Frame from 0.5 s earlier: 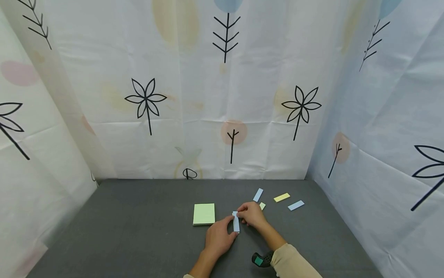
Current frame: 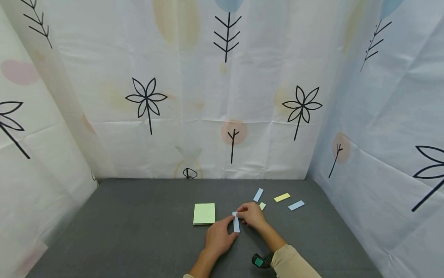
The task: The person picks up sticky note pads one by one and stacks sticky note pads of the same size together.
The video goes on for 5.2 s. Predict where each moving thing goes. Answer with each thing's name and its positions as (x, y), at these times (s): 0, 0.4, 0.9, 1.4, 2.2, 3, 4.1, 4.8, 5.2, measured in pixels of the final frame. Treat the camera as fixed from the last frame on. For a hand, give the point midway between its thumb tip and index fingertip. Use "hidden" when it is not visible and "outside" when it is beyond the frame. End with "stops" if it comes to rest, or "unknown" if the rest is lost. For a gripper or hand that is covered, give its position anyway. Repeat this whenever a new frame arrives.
right hand: (236, 216) (236, 216) (236, 216) (236, 216) (237, 215) (237, 214) (241, 208) (257, 196) (257, 197)

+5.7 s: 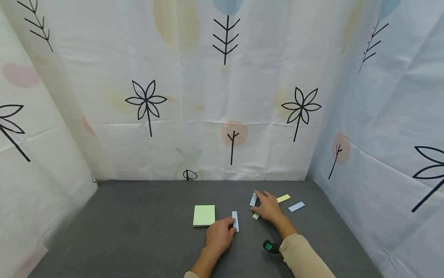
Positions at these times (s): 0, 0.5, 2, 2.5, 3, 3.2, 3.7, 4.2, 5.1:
narrow blue sticky note pad: (253, 199) (248, 204) (245, 205) (246, 205) (246, 205) (246, 205) (246, 206) (245, 207) (244, 203)
right hand: (252, 201) (246, 206) (245, 213) (244, 207) (246, 203) (247, 203) (248, 202) (248, 202) (246, 196)

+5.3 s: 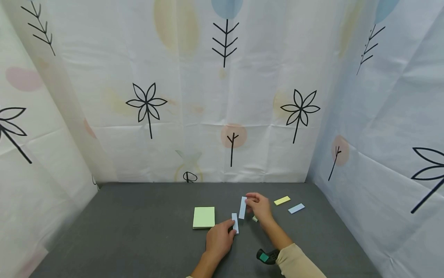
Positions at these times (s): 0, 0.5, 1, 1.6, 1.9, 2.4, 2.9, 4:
narrow blue sticky note pad: (243, 208) (238, 217) (237, 219) (236, 221) stops
right hand: (244, 199) (238, 209) (237, 212) (236, 213) stops

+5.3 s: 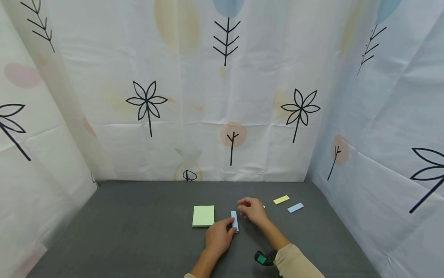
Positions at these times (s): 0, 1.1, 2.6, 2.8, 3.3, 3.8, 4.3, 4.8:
right hand: (237, 207) (252, 210) (253, 213) (254, 214) (255, 211) (257, 211) (259, 208) (261, 211)

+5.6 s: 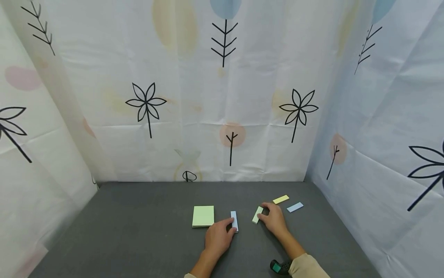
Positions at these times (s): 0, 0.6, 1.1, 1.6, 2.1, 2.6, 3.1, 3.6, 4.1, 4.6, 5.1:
narrow pale green sticky note pad: (257, 215) (257, 215) (257, 215) (252, 213) (245, 210) (238, 216) (236, 217) stops
right hand: (260, 211) (260, 213) (260, 212) (254, 206) (246, 203) (238, 209) (236, 211) (234, 212) stops

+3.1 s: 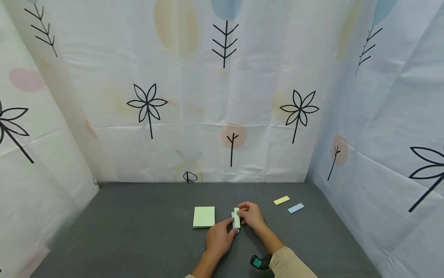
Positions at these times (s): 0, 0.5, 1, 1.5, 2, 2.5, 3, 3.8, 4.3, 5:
right hand: (236, 212) (235, 213) (234, 214) (234, 215) (234, 215) (234, 215) (234, 215) (240, 210) (258, 202) (275, 202)

